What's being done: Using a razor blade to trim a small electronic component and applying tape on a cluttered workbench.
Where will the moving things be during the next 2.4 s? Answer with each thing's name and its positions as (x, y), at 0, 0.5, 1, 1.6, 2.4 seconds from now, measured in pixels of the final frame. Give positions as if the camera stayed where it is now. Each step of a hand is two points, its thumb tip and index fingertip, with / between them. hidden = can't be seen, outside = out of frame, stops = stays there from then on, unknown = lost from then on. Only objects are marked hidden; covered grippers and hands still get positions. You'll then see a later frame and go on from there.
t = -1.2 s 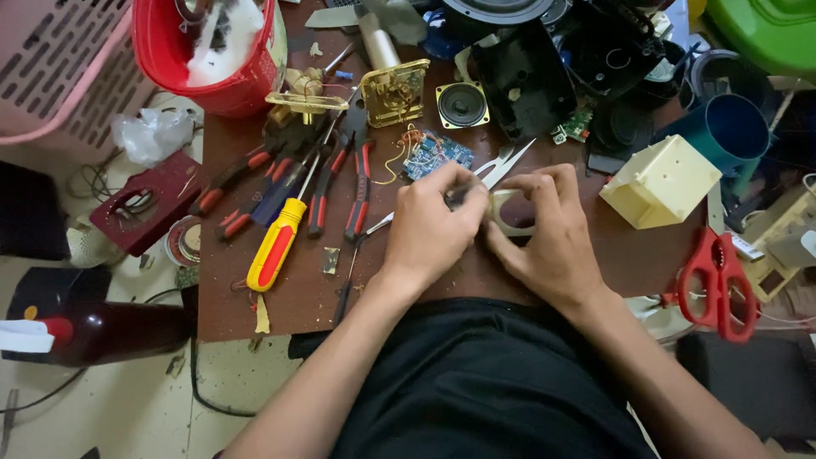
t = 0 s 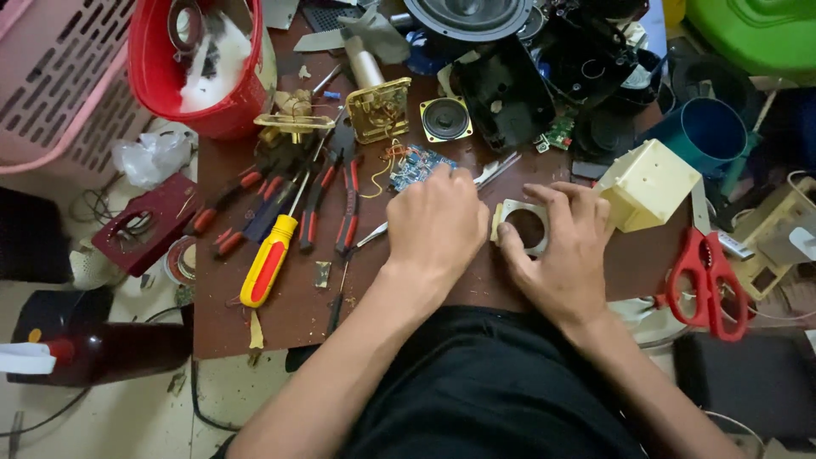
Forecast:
double-edge razor blade: hidden (495, 228) (441, 246) (465, 209) (465, 209)
left hand: (469, 207)/(458, 199) (481, 235)/(479, 225) (478, 235)/(481, 231) (490, 230)/(496, 221) (486, 243)/(494, 248)
right hand: (501, 227)/(526, 187) (525, 221)/(516, 195) (512, 223)/(529, 179) (497, 236)/(512, 196) (499, 241)/(511, 203)

